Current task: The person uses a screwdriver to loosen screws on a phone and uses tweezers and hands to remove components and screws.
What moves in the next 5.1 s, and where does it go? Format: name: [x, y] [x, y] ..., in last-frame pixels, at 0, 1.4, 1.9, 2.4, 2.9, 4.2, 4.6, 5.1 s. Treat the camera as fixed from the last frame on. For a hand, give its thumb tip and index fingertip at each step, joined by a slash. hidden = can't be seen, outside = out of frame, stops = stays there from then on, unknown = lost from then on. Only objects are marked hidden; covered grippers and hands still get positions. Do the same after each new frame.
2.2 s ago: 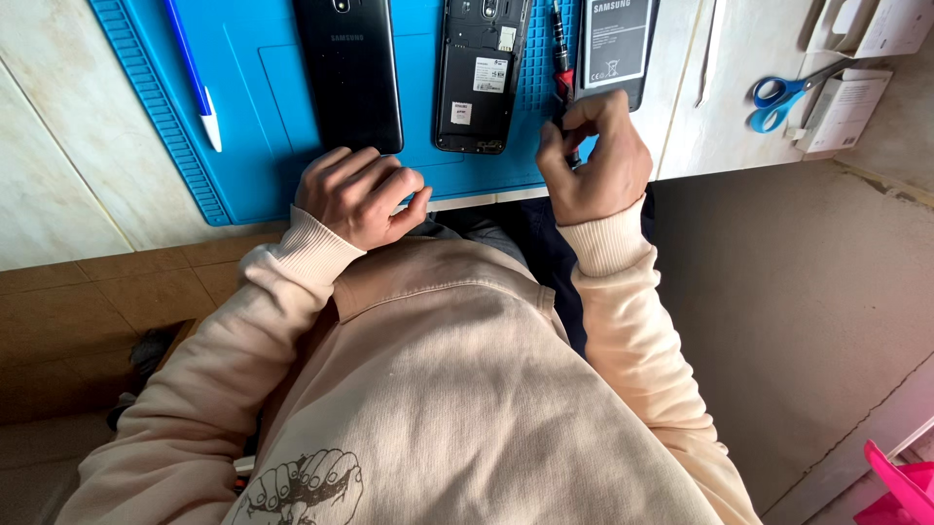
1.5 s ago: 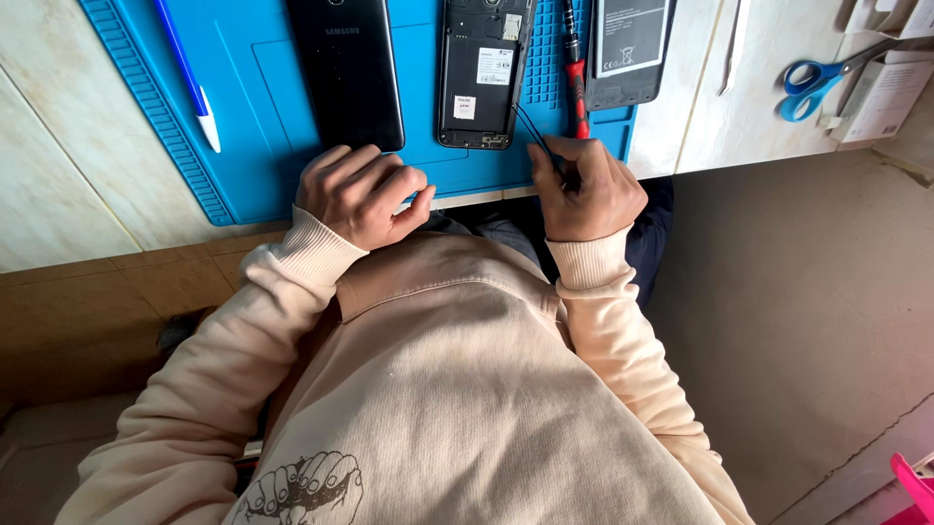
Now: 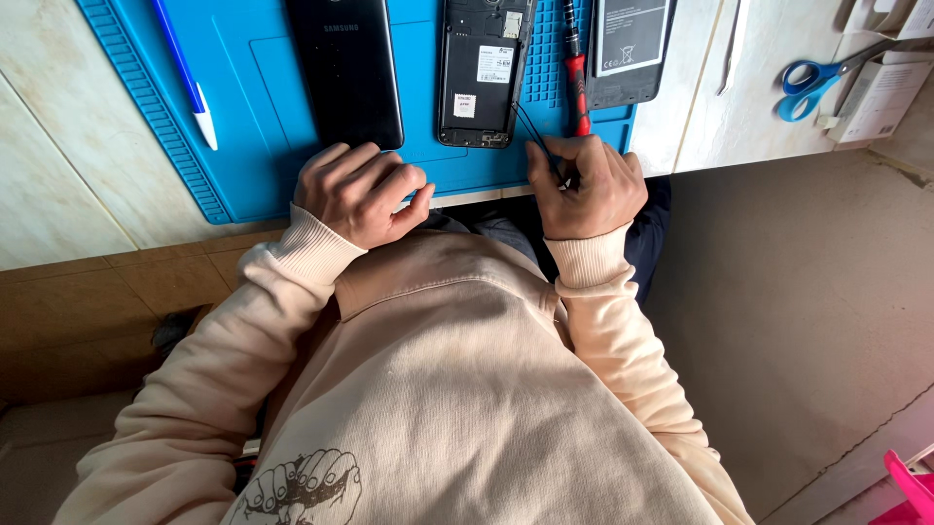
left hand: [424, 178]/[410, 188] [425, 178]/[412, 190] [425, 178]/[412, 190] [425, 179]/[410, 188] [426, 182]/[413, 187] [441, 181]/[463, 139] stops

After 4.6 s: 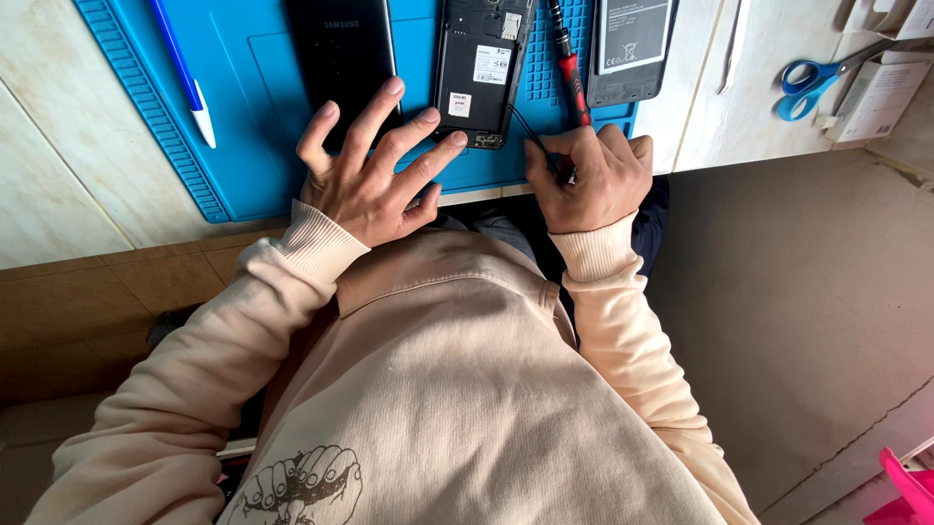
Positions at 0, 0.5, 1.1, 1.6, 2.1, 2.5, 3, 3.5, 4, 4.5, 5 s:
black curved tweezers: [540, 146] [536, 148] [537, 145] [540, 147] [540, 145] [535, 150] [586, 137] [605, 107] [593, 106] [590, 102] [593, 117]
left hand: [436, 174]/[461, 135] [434, 173]/[462, 135] [433, 172]/[462, 136] [434, 174]/[462, 135] [434, 174]/[462, 136] [433, 175]/[461, 136] [454, 117]/[450, 131] [493, 66]/[494, 113] [521, 64]/[499, 82] [531, 76]/[508, 74] [510, 74]/[504, 90]
right hand: [528, 138]/[552, 157] [524, 140]/[546, 161] [527, 138]/[550, 160] [531, 142]/[552, 163] [527, 140]/[552, 157] [526, 139]/[545, 164] [577, 140]/[590, 159] [602, 114]/[610, 133] [589, 105]/[599, 121] [586, 107]/[596, 123] [607, 126]/[599, 126]

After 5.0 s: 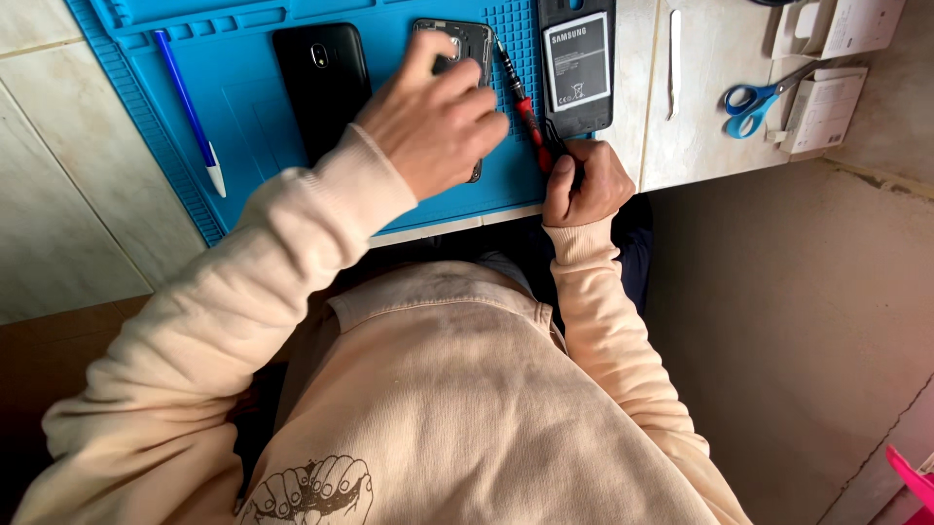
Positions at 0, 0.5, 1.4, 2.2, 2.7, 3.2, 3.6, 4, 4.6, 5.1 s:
black curved tweezers: [560, 150] [517, 161] stops
red and black screwdriver: [525, 109] [525, 109] [548, 107] [570, 157] [540, 163] [542, 161] [541, 159] [541, 159] [530, 163] [514, 159]
left hand: [480, 119]/[476, 132] [446, 202]/[438, 206] [426, 176]/[431, 186] [431, 166]/[438, 186] [427, 167]/[433, 189] [430, 168]/[432, 189] stops
right hand: [571, 156]/[567, 157] [520, 180]/[522, 188] [580, 155]/[598, 155] [599, 194]/[634, 184] [579, 178]/[641, 192] [581, 174]/[638, 187] [584, 168]/[638, 186] [586, 166]/[640, 185] [566, 181]/[614, 195] [507, 181]/[555, 154]

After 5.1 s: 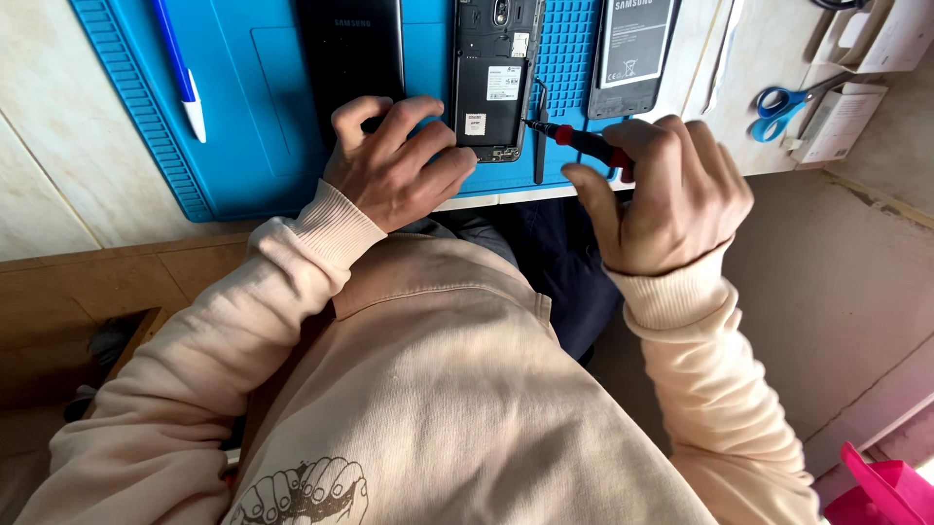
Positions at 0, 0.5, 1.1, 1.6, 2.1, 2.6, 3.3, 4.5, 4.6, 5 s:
red and black screwdriver: [582, 141] [571, 143] [578, 145] [580, 146] [579, 149] [588, 151] [609, 128] [573, 115] stops
left hand: [458, 137]/[452, 163] [450, 132]/[448, 163] [447, 134]/[446, 164] [455, 136]/[447, 162] [453, 137]/[447, 161] [456, 138]/[449, 161] [466, 141]/[458, 154] [549, 85]/[557, 102] [551, 82]/[542, 106] [540, 111]/[526, 108]
right hand: [570, 167]/[618, 139] [595, 173]/[591, 141] [588, 147]/[616, 129] [561, 163]/[622, 132] [612, 176]/[613, 142] [596, 157]/[627, 146] [634, 163]/[641, 165] [574, 130]/[597, 130] stops

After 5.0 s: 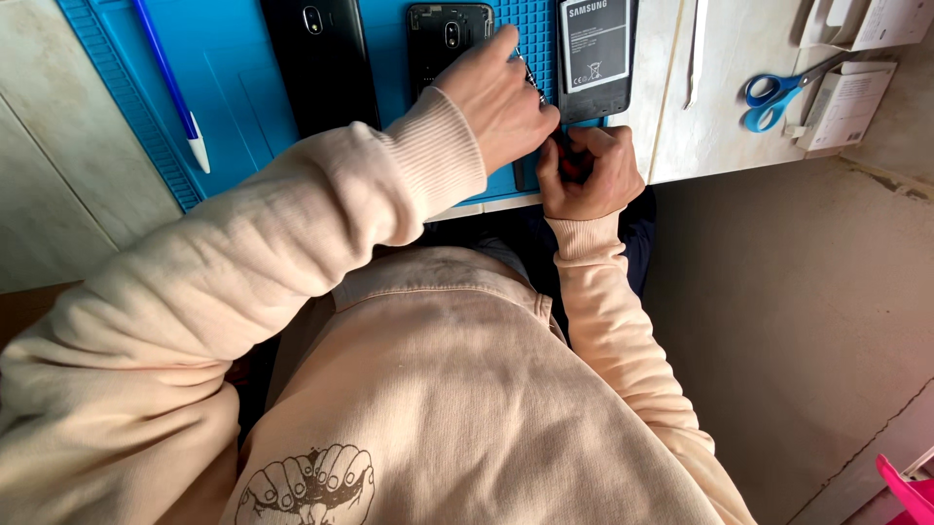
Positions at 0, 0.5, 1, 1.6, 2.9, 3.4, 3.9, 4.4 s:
red and black screwdriver: [555, 124] [552, 124] [554, 125] [549, 123] [552, 126] [539, 111] [520, 92] [520, 92]
left hand: [521, 122]/[508, 120] [526, 130]/[508, 133] [507, 113]/[529, 114] [481, 120]/[519, 87] [438, 125]/[420, 146] [422, 170]/[411, 190] [414, 162]/[406, 189] [425, 157]/[410, 174]
right hand: [552, 138]/[572, 135] [551, 138]/[572, 135] [551, 137]/[574, 134] [549, 137]/[572, 135] [550, 139]/[570, 139] [532, 127]/[548, 133] [506, 160]/[532, 158] [512, 160]/[532, 161]

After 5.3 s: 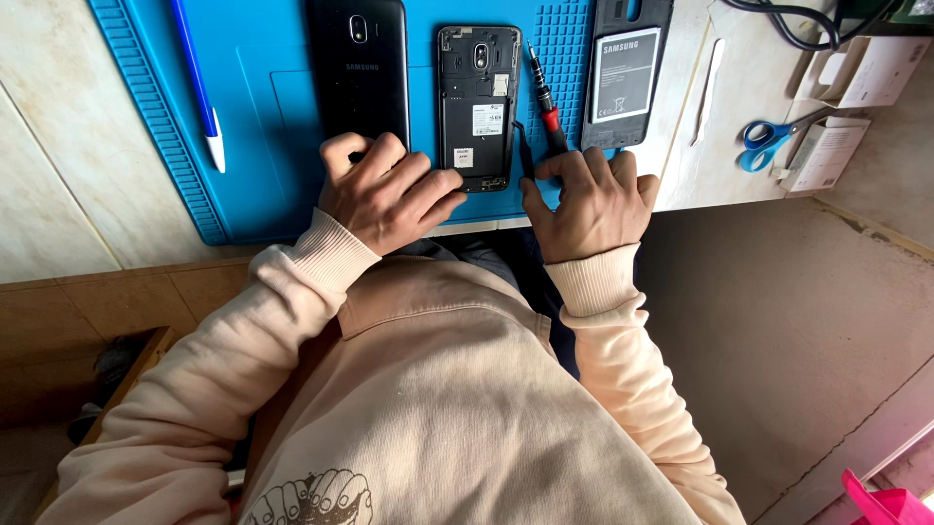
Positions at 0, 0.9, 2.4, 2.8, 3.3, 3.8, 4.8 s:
right hand: [521, 179]/[548, 182] [543, 177]/[560, 180] [540, 183]/[556, 184] [538, 192]/[554, 175] [547, 195]/[561, 190] [534, 186]/[543, 189] [531, 181]/[539, 186]

